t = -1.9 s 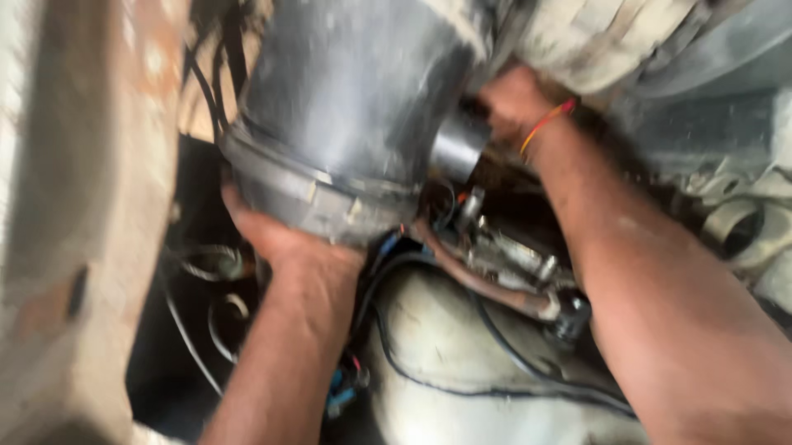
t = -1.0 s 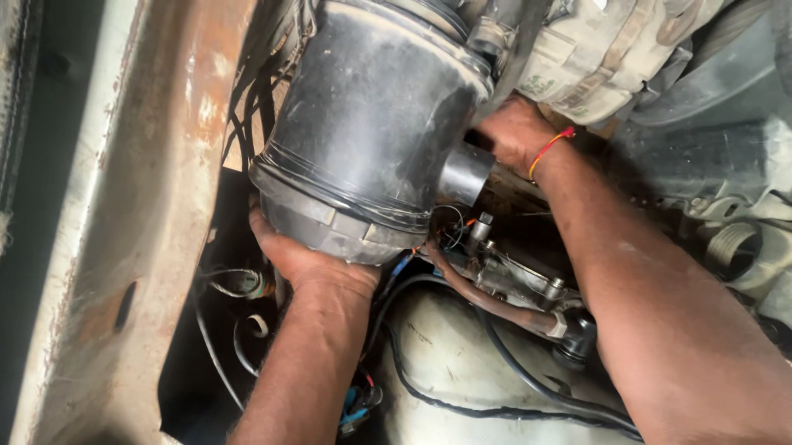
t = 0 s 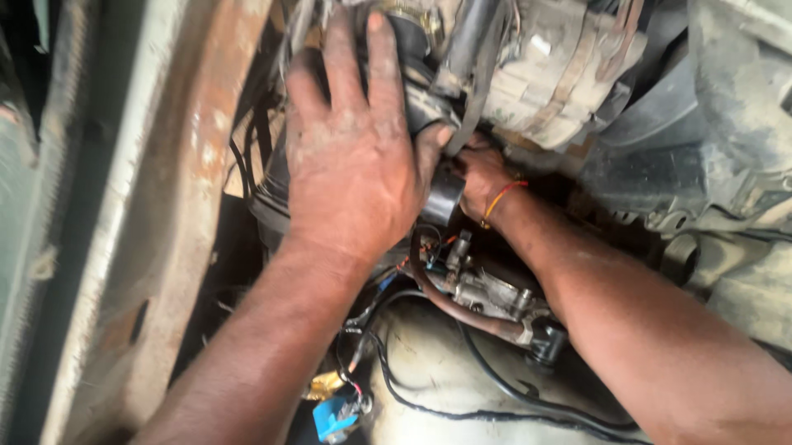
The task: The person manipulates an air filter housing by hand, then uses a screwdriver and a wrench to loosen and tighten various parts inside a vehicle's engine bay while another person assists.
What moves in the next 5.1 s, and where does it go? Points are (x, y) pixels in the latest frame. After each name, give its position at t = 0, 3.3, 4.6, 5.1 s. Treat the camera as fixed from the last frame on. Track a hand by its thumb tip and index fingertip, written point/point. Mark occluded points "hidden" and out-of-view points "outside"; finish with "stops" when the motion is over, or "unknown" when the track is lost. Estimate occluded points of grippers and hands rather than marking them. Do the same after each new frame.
black cylindrical air filter housing: (353, 155) hidden (387, 203) (384, 202)
right hand: (440, 146)/(440, 134) (456, 211)/(441, 177) (443, 152)/(431, 148) (440, 172)/(431, 159)

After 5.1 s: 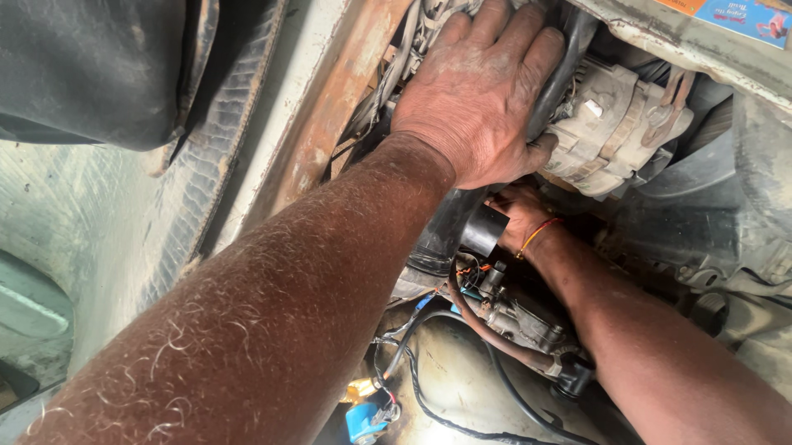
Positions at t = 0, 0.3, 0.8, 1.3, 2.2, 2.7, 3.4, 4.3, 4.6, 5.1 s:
small open-ended steel wrench: (494, 200) (496, 201) (506, 208) (492, 196) (491, 201) (499, 210) (483, 209) (497, 216) (482, 211) hidden
left hand: (541, 143)/(546, 31) (540, 146)/(548, 31) (544, 142)/(546, 28) (540, 146)/(545, 37) (538, 144)/(541, 38) (539, 152)/(542, 48) (537, 150)/(538, 52) (542, 151)/(545, 48) (534, 152)/(538, 49) (534, 153)/(538, 44)
right hand: (488, 198)/(479, 185) (491, 206)/(483, 195) (498, 162)/(490, 168) (491, 172)/(483, 171) (495, 184)/(491, 180) (495, 178)/(488, 173) (480, 197)/(476, 187) (483, 184)/(475, 188) (479, 187)/(473, 178) (469, 208)/(463, 197)

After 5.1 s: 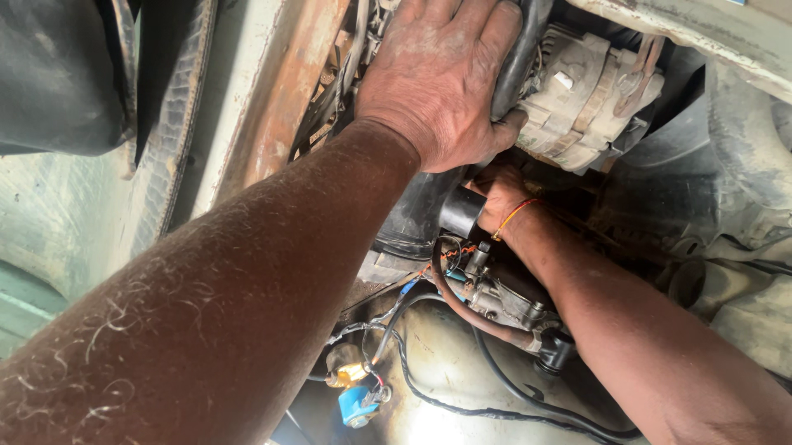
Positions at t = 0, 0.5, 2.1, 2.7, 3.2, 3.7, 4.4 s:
black cylindrical air filter housing: (415, 208) (421, 208) (395, 211) (393, 210) (420, 226) (413, 232) (408, 235)
small open-ended steel wrench: hidden hidden (500, 233) outside hidden hidden hidden
left hand: (509, 126)/(503, 5) (513, 128)/(509, 4) (498, 138)/(486, 36) (507, 125)/(498, 7) (537, 134)/(522, 27) (525, 143)/(512, 42) (514, 147)/(503, 45)
right hand: (461, 183)/(455, 172) (467, 197)/(467, 183) (498, 240)/(496, 230) outside unknown

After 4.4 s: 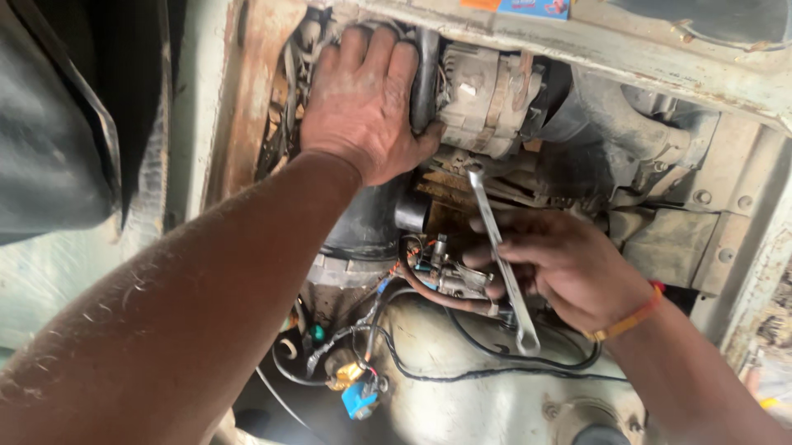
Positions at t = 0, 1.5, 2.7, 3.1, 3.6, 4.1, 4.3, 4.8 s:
long steel ring wrench: (501, 260) (497, 212) (434, 205) (434, 183) (434, 181) (438, 178) (433, 182) (431, 184)
left hand: (432, 129)/(398, 52) (430, 134)/(386, 42) stops
right hand: (504, 247)/(480, 231) (495, 215)/(489, 200) (434, 197)/(417, 180) (439, 187)/(433, 178) (427, 190)/(431, 181) (440, 182)/(448, 179) (447, 190)/(450, 187) (433, 184)/(423, 175)

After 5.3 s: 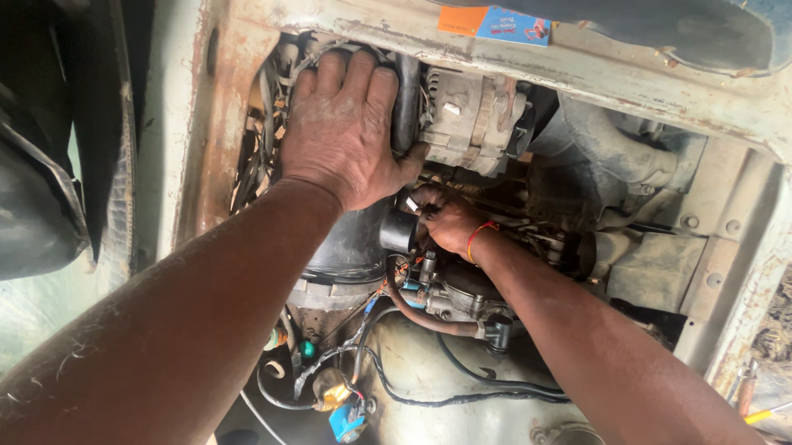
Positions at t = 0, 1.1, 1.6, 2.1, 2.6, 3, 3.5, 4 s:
black cylindrical air filter housing: (349, 242) (348, 241) (348, 243) (354, 256) (351, 250) (338, 241) (324, 233) (342, 296)
long steel ring wrench: (417, 210) (417, 204) (425, 206) (445, 223) (449, 239) (472, 292) outside hidden
left hand: (418, 153)/(381, 81) (410, 154)/(376, 76) (413, 158)/(383, 75) (418, 166)/(386, 78) (419, 167)/(384, 82) (409, 164)/(364, 89) (413, 142)/(355, 53) (341, 224)/(322, 166)
right hand: (418, 213)/(409, 205) (420, 212)/(417, 207) (433, 229)/(414, 200) (438, 215)/(431, 204) (444, 243)/(449, 223) (495, 319)/(490, 291) outside (705, 313)/(701, 311)

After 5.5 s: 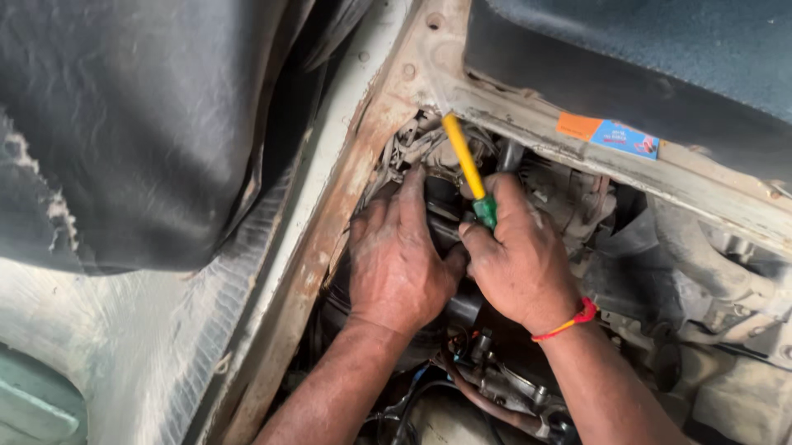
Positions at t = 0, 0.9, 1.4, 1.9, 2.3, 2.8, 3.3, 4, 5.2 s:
black cylindrical air filter housing: (415, 290) (409, 287) (433, 285) (427, 290) (427, 290) (419, 287) (418, 288) (424, 297) (410, 297)
yellow and green screwdriver: (468, 167) (458, 196) (473, 272) (448, 236) (448, 236) (450, 238) (449, 240) (469, 250) (604, 201)
left hand: (466, 253)/(415, 163) (459, 243)/(416, 154) (469, 252)/(425, 167) (462, 253)/(429, 170) (464, 249)/(431, 169) (460, 251)/(435, 169) stops
right hand: (473, 222)/(482, 196) (472, 238)/(477, 210) (489, 291)/(498, 282) (487, 260)/(473, 234) (484, 260)/(475, 231) (490, 253)/(478, 232) (492, 248)/(479, 235) (500, 281)/(507, 264) (693, 153)/(733, 89)

